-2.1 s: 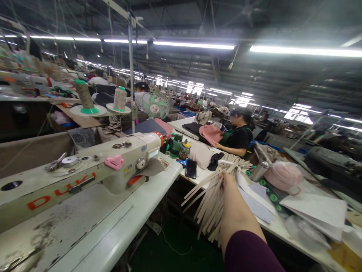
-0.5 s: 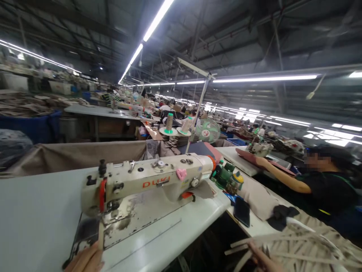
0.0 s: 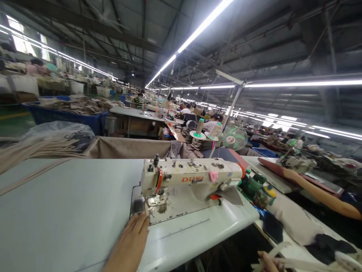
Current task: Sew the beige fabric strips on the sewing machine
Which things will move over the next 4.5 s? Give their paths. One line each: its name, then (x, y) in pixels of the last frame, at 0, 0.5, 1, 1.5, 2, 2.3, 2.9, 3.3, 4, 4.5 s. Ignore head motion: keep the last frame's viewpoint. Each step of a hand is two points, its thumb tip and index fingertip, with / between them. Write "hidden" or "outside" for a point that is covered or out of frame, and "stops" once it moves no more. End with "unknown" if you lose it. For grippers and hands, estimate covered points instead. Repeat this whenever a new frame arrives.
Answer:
beige fabric strip: (147, 209) (143, 199) (144, 192) (143, 171) (144, 170) (145, 169) (144, 170) (143, 172) (107, 187) (76, 210)
beige fabric strip: (252, 249) (226, 224) (182, 240) (150, 239) (149, 230) (149, 229) (148, 227) (149, 222) (145, 211) (130, 196)
small metal thread snips: hidden hidden hidden (157, 246) (156, 236) (155, 236) (155, 234) (154, 231) (134, 229) (120, 225)
left hand: (145, 230)/(151, 218) (140, 220)/(148, 210) (137, 219)/(148, 211) (141, 192)/(145, 184) unknown

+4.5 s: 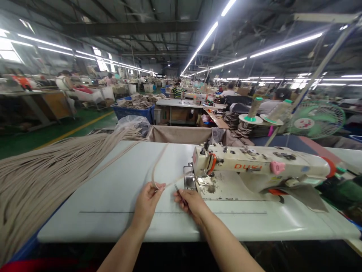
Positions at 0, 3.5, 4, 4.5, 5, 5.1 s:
beige fabric strip: (186, 175) hidden (199, 193) (200, 198) (196, 185) (196, 183)
small metal thread snips: (180, 195) hidden hidden (218, 211) stops

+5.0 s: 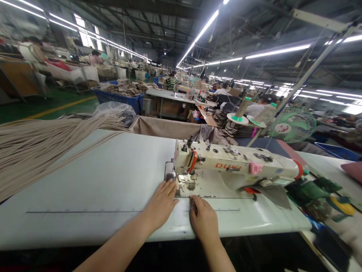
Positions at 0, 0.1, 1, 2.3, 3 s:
beige fabric strip: (176, 181) (176, 179) (175, 165) (161, 156) (160, 168)
left hand: (177, 198)/(178, 184) (177, 197)/(178, 184) (174, 186)/(178, 180) (173, 177)/(171, 178) (175, 189)/(176, 188)

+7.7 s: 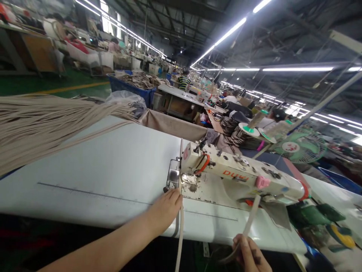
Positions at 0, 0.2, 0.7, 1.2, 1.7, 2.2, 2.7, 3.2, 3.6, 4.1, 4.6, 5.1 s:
beige fabric strip: (181, 212) (182, 204) (180, 187) (180, 182) (180, 175) (180, 165) (181, 153) (181, 152) (181, 151) (174, 151) (154, 159) (139, 171)
beige fabric strip: hidden hidden (198, 216) (194, 214) (193, 215) (192, 214) (181, 206) (180, 201) (180, 200) (183, 197) (181, 188) (174, 172)
small metal thread snips: hidden hidden hidden hidden hidden hidden (187, 217) (185, 206) (185, 205) (190, 206) (170, 198) (160, 190)
left hand: (174, 202)/(183, 196) (174, 202)/(182, 196) (178, 202)/(182, 194) (179, 202)/(182, 195) (176, 197)/(182, 191) (173, 188)/(181, 184) (178, 170)/(183, 163) unknown

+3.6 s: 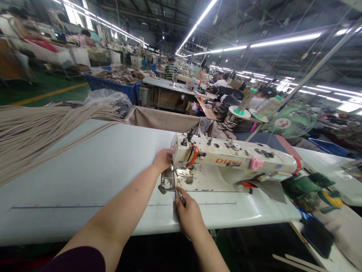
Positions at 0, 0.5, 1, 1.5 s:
beige fabric strip: (173, 145) (165, 146) (142, 158) (127, 174)
beige fabric strip: (177, 195) (179, 192) (176, 183) (165, 169)
small metal thread snips: (182, 199) (187, 199) (164, 195) (153, 189)
left hand: (173, 159)/(177, 157) (169, 153)/(167, 157) (152, 170)/(151, 171) (137, 189)/(138, 187)
right hand: (178, 199)/(176, 186) (181, 196)/(181, 186) (163, 191)/(160, 197) (153, 180)/(149, 190)

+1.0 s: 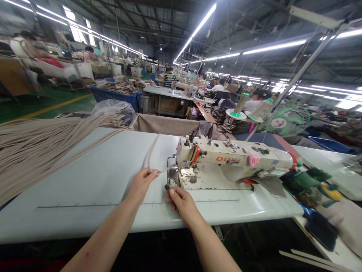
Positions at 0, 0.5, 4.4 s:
beige fabric strip: (149, 160) (137, 174) hidden
beige fabric strip: (181, 181) (171, 169) (182, 184)
small metal thread snips: (171, 193) (161, 187) (185, 200)
left hand: (159, 170)/(158, 172) (147, 187)/(147, 186) (179, 195)/(183, 183)
right hand: (170, 188)/(167, 195) (161, 179)/(157, 189) (187, 202)/(184, 187)

